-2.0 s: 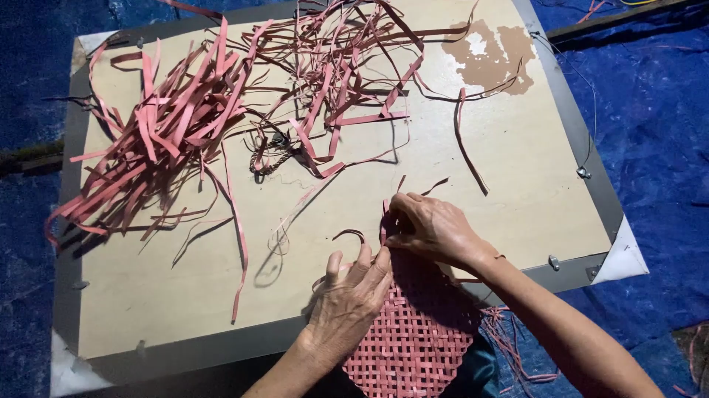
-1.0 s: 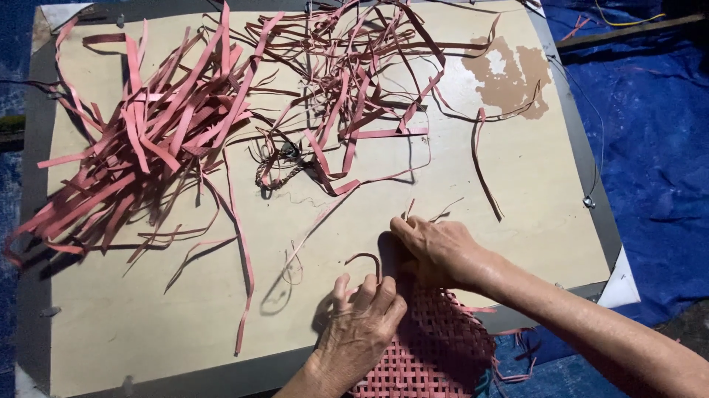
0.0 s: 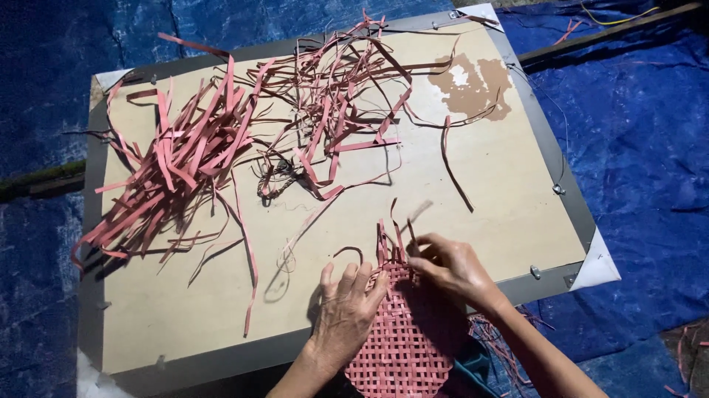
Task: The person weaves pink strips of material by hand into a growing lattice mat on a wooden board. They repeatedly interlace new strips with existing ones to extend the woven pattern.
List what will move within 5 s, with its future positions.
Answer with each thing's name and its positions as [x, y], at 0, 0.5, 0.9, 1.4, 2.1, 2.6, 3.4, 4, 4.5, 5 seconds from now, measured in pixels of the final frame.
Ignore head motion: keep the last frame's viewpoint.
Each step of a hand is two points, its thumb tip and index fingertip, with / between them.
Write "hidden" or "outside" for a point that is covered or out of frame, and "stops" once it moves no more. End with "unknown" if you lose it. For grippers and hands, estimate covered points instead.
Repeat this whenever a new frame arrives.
left hand: [387, 318]/[383, 272] [374, 296]/[387, 280] [407, 282]/[407, 282] [406, 275]/[411, 275] [391, 271]/[391, 262] [385, 262]/[392, 251] [391, 250]/[380, 260] [392, 256]/[385, 270] [385, 260]/[391, 253] [387, 269]/[393, 263]
right hand: [410, 262]/[411, 245] [403, 267]/[406, 276] [409, 267]/[419, 278] [442, 256]/[446, 231] [413, 261]/[405, 246] [409, 261]/[407, 241] [423, 274]/[417, 254] [422, 270]/[416, 257] stops

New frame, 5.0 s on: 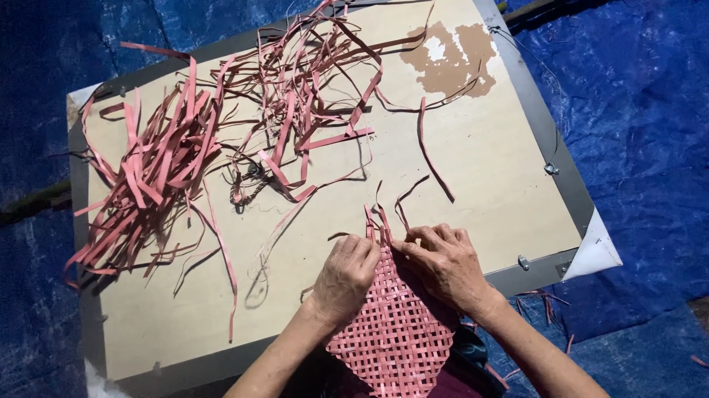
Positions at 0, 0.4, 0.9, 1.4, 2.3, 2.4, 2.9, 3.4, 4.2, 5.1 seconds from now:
left hand: [371, 260]/[376, 253] [371, 254]/[373, 254] [363, 264]/[352, 267] [351, 258]/[351, 257] [352, 247]/[356, 248] [351, 248]/[362, 238] [359, 263]/[360, 265] [355, 254]/[357, 258] [364, 238]/[369, 234] [366, 234]/[368, 229]
right hand: [405, 257]/[397, 247] [401, 265]/[386, 250] [402, 262]/[380, 248] [402, 261]/[379, 247] [406, 260]/[384, 235] [406, 258]/[386, 235] [402, 257]/[392, 249] stops

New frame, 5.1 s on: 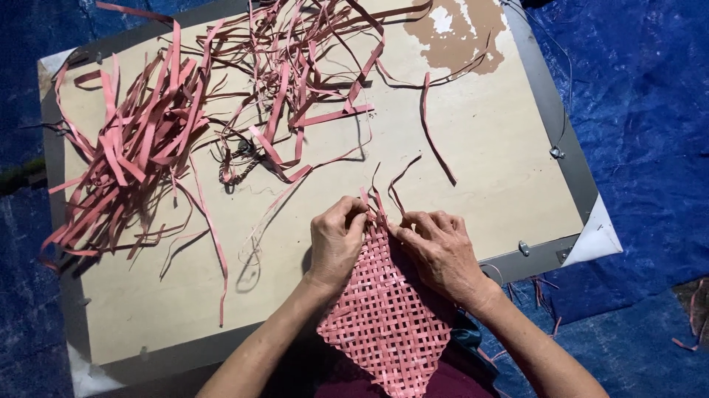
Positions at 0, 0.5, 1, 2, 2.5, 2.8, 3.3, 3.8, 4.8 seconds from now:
pink woven lattice mat: [384, 311] [385, 312] [385, 315] [389, 318] [390, 321] stops
left hand: [366, 218]/[369, 213] [361, 223]/[365, 221] [361, 239]/[365, 239] [366, 243]/[359, 250] [361, 255]/[369, 239] [360, 254]/[366, 240] [361, 246]/[368, 244] [369, 236]/[367, 242] [373, 260]/[370, 259]
right hand: [403, 241]/[394, 233] [403, 241]/[392, 231] [403, 243]/[393, 233] [401, 249]/[391, 240] [402, 249]/[394, 242] [398, 255]/[392, 233] [399, 249]/[390, 243] [400, 249]/[392, 244] [391, 257]/[374, 230]

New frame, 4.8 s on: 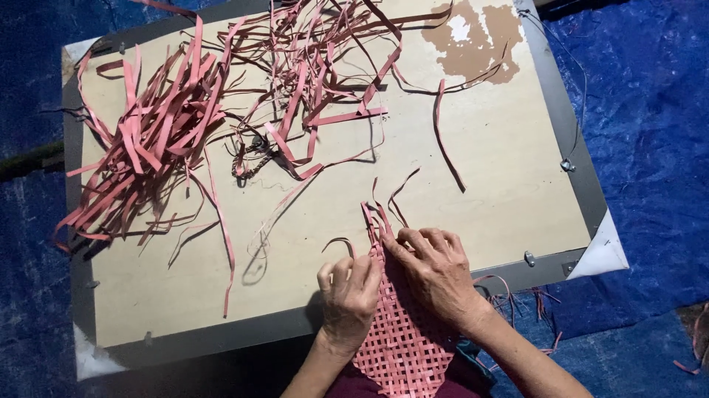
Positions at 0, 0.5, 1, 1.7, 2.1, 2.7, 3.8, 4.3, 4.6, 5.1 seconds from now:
left hand: [378, 260]/[376, 259] [386, 280]/[383, 276] [364, 288]/[372, 277] [375, 265]/[367, 234] [383, 260]/[373, 239] [380, 251]/[377, 252] [382, 250]/[388, 258] [380, 259]/[380, 254] [380, 259]/[378, 253] [367, 258]/[370, 268]
right hand: [397, 258]/[382, 231] [398, 256]/[386, 235] [397, 260]/[383, 235] [408, 257]/[392, 243] [427, 262]/[411, 245] [416, 240]/[406, 229] [397, 244]/[402, 243] [395, 245]/[400, 245] [394, 246]/[400, 246] [412, 243]/[400, 227]

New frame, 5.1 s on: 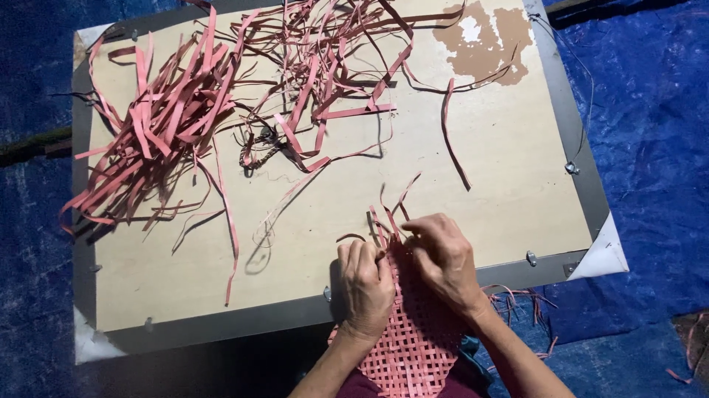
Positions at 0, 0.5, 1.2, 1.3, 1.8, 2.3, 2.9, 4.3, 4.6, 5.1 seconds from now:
left hand: [374, 256]/[377, 266] [376, 257]/[376, 261] [378, 265]/[378, 257] [381, 263]/[378, 260] [383, 267]/[378, 267] [388, 248]/[383, 255] [388, 244]/[379, 247] [389, 268]/[386, 284] [407, 268]/[397, 267] [398, 253]/[394, 269]
right hand: [419, 242]/[407, 226] [397, 262]/[394, 256] [403, 244]/[402, 238] [407, 248]/[403, 239] [409, 260]/[400, 253] [413, 261]/[410, 259] [415, 267]/[412, 265] [422, 272]/[423, 272] [419, 266]/[418, 269] [415, 268]/[409, 265]

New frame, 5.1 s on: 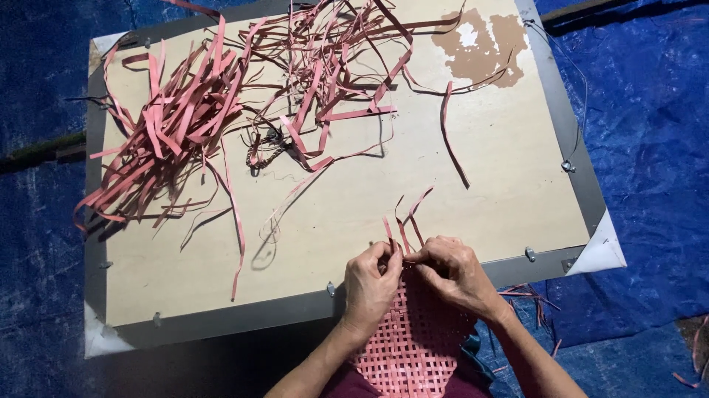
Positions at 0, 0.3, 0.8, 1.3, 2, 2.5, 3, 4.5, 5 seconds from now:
left hand: [397, 252]/[393, 267] [393, 255]/[398, 267] [395, 257]/[398, 265] [397, 267]/[399, 264] [386, 263]/[391, 266] [393, 262]/[387, 260] [391, 257]/[387, 257] [407, 264]/[396, 254] [409, 269]/[397, 261]
right hand: [413, 266]/[408, 262] [418, 264]/[410, 258] [416, 264]/[403, 262] [414, 270]/[400, 268] [420, 268]/[403, 252] [401, 271]/[404, 258] [410, 263]/[398, 253] [409, 252]/[408, 247] [414, 258]/[411, 260]

